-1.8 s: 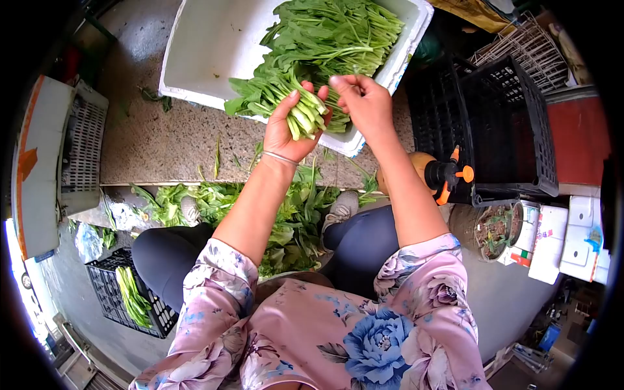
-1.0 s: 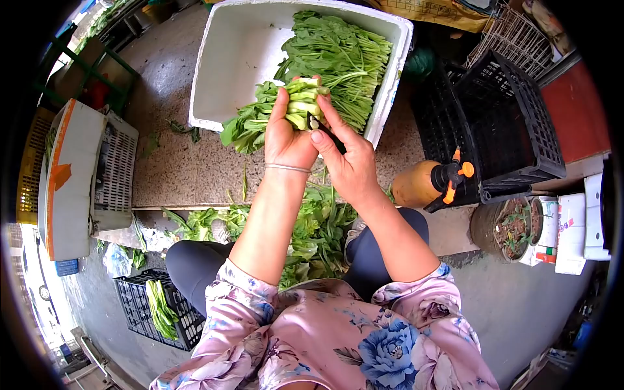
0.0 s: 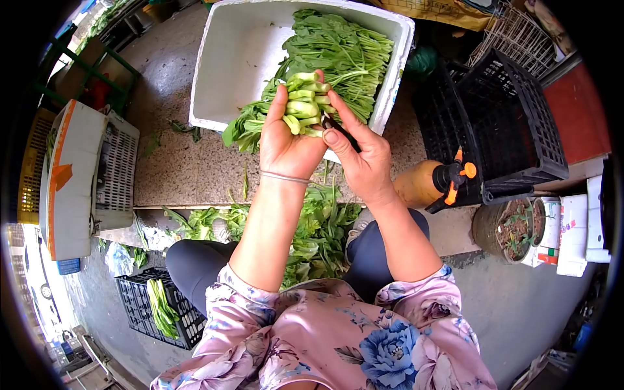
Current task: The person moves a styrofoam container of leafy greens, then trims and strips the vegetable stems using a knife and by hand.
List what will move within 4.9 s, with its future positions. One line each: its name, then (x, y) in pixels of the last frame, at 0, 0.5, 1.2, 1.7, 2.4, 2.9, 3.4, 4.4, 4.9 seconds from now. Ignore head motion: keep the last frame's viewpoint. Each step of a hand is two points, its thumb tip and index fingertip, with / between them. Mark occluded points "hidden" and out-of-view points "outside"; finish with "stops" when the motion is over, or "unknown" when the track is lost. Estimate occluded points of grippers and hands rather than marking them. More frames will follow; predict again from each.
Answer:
bunch of leafy greens: (285, 109) (287, 113) (296, 117) (298, 123) (281, 116) (280, 113) (274, 111) (267, 110) (274, 114)
small knife with green handle: (338, 118) (348, 112) (359, 107) (358, 105) (331, 143) (334, 132) (323, 128) (319, 135) (318, 137)
left hand: (277, 87)/(304, 74) (283, 90)/(301, 78) (297, 97)/(311, 86) (307, 101)/(320, 91) (278, 96)/(301, 83) (269, 95)/(291, 76) (259, 99)/(273, 74) (246, 98)/(258, 75) (263, 96)/(283, 78)

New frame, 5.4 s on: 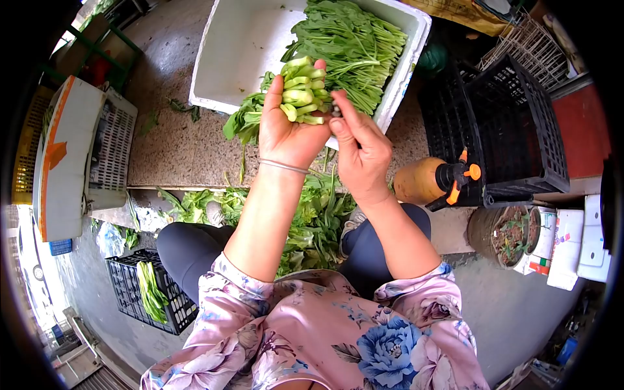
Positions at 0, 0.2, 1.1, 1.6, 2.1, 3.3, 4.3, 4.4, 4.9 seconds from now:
bunch of leafy greens: (283, 97) (280, 105) (287, 109) (275, 107) (279, 103) (231, 120) (232, 144) (245, 143) (248, 125)
small knife with green handle: (337, 113) (329, 126) (370, 104) (325, 136) (348, 109) (340, 136) hidden hidden (344, 122)
left hand: (274, 78)/(301, 62) (283, 85)/(309, 72) (286, 87)/(309, 76) (285, 84)/(309, 77) (296, 78)/(315, 72) (257, 105)/(268, 99) (269, 125)/(276, 117) (284, 124)/(293, 118) (293, 112)/(307, 99)
right hand: (329, 123)/(331, 97) (320, 130)/(327, 93) (369, 113)/(376, 84) (317, 145)/(314, 110) (343, 118)/(349, 94) (309, 145)/(310, 141) (352, 109)/(343, 102) (339, 113)/(331, 106) (316, 120)/(333, 104)

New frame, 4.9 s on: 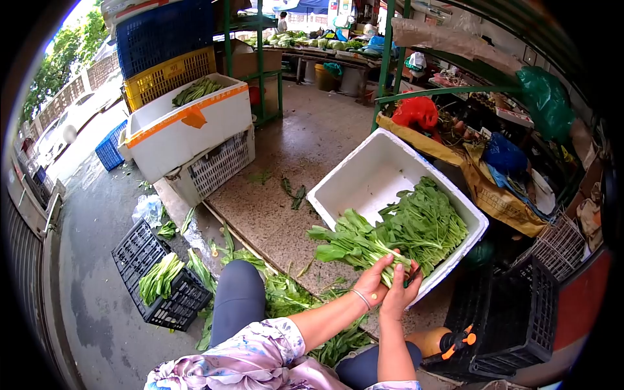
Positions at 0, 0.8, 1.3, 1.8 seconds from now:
bunch of leafy greens: (361, 247) (377, 252) (372, 261) (374, 267)
small knife with green handle: (412, 274) (430, 274) stops
left hand: (390, 256)/(399, 252) (410, 262)/(416, 263) (406, 261)/(410, 265) (407, 266)/(411, 275)
right hand: (401, 266)/(411, 262) (423, 260)/(423, 260) (417, 258)/(417, 265) (418, 258)/(421, 268)

